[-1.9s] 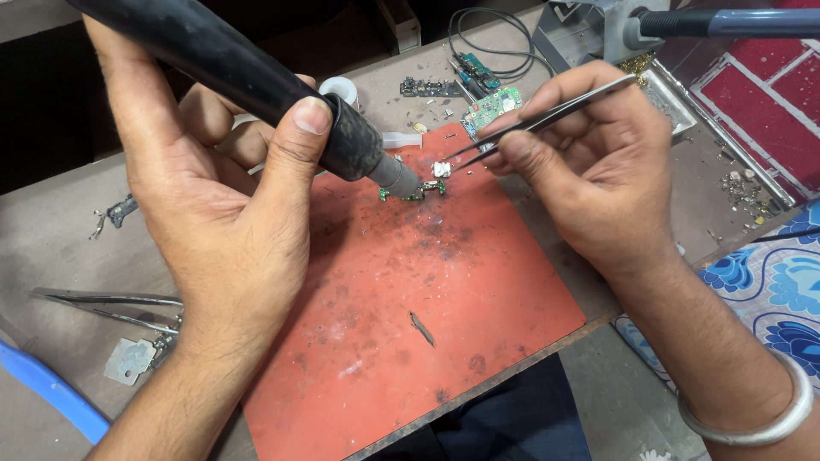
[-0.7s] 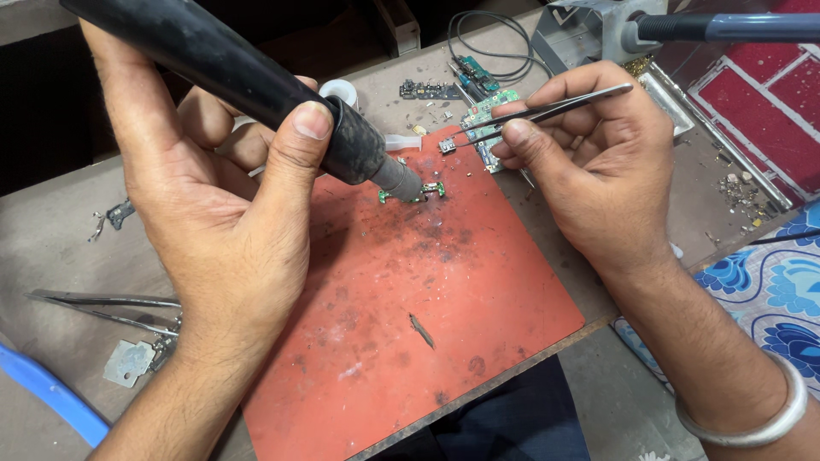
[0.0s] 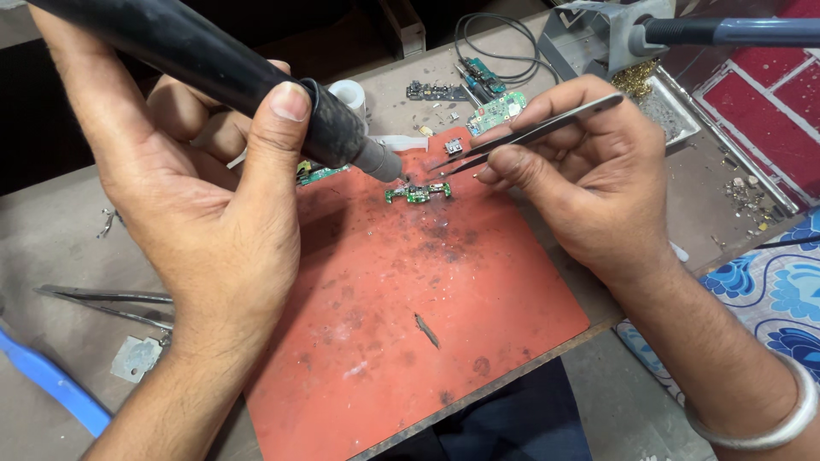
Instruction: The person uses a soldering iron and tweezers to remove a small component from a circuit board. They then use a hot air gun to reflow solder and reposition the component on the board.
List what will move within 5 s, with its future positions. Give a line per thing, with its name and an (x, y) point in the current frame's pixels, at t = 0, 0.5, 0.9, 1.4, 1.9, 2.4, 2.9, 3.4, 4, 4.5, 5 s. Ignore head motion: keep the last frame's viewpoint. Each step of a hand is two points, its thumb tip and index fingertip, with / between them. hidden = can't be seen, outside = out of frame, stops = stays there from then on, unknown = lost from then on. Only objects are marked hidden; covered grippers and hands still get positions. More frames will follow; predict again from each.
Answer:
black hot air gun: (228, 74) (225, 77) (227, 75) (231, 77) (237, 79) (233, 76) (237, 80) stops
dark metal tweezers: (528, 133) (505, 156) (505, 156) (507, 153) (505, 152) (505, 153) (507, 152) (515, 153) (510, 152) stops
left hand: (276, 141)/(76, 44) (289, 107)/(57, 13) (289, 113)/(61, 13) (287, 125)/(71, 21) (294, 123)/(95, 15) (293, 116)/(80, 8) (296, 109)/(85, 2) (298, 112)/(94, 10) (299, 113)/(95, 4) (298, 120)/(99, 16) (297, 122)/(96, 20)
right hand: (504, 152)/(523, 124) (482, 173)/(495, 148) (484, 171)/(493, 151) (486, 169)/(496, 145) stops

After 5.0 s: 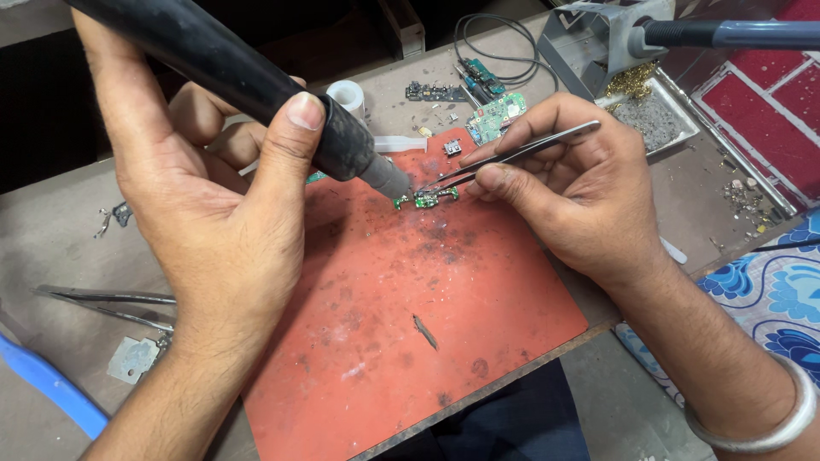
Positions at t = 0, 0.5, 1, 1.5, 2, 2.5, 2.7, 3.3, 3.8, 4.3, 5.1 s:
dark metal tweezers: (511, 154) (512, 154) (511, 154) (517, 151) (571, 112) (556, 123) (555, 125) (561, 122) stops
left hand: (302, 123)/(107, 21) (302, 117)/(99, 15) (305, 108)/(104, 11) (304, 112)/(100, 7) (305, 111)/(96, 3) (309, 101)/outside (310, 103)/outside (305, 117)/(94, 3) (293, 117)/(109, 28) (289, 109)/(260, 108) (293, 105)/(291, 121)
right hand: (492, 171)/(504, 147) (493, 169)/(505, 146) (491, 169)/(504, 147) (495, 166)/(508, 144) (545, 110)/(572, 98) (532, 126)/(554, 111) (529, 127)/(552, 111) (535, 121)/(557, 110) (531, 117)/(558, 114) (532, 116)/(558, 106) (532, 115)/(555, 114)

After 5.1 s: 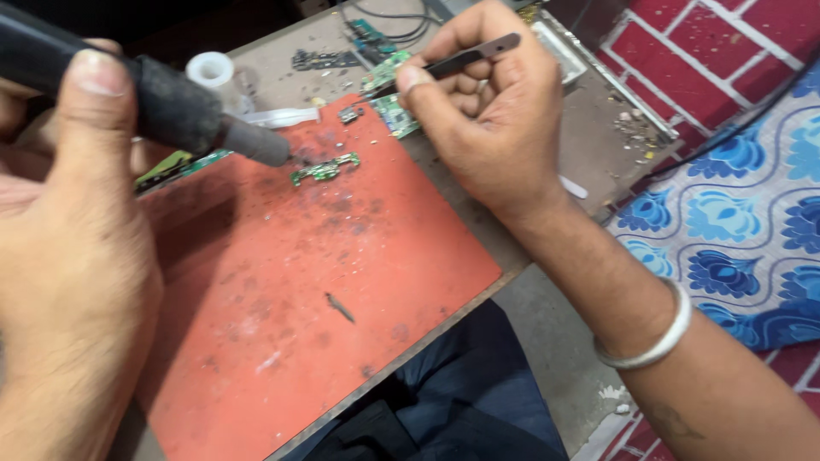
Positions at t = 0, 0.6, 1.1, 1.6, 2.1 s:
black hot air gun: (45, 61) (79, 57) (98, 78) (94, 73) (82, 64)
dark metal tweezers: (439, 69) (423, 80) (417, 86) (416, 87) (409, 93)
small silver USB connector: (350, 114) (344, 116) (340, 121) (337, 122) (332, 115)
left hand: (96, 75)/(110, 97) (131, 113)/outside (127, 94)/(25, 73) (134, 95)/(6, 53) (137, 92)/outside
right hand: (411, 68)/(434, 64) (395, 84)/(419, 50) (390, 95)/(413, 53) (390, 96)/(412, 53) (383, 107)/(404, 55)

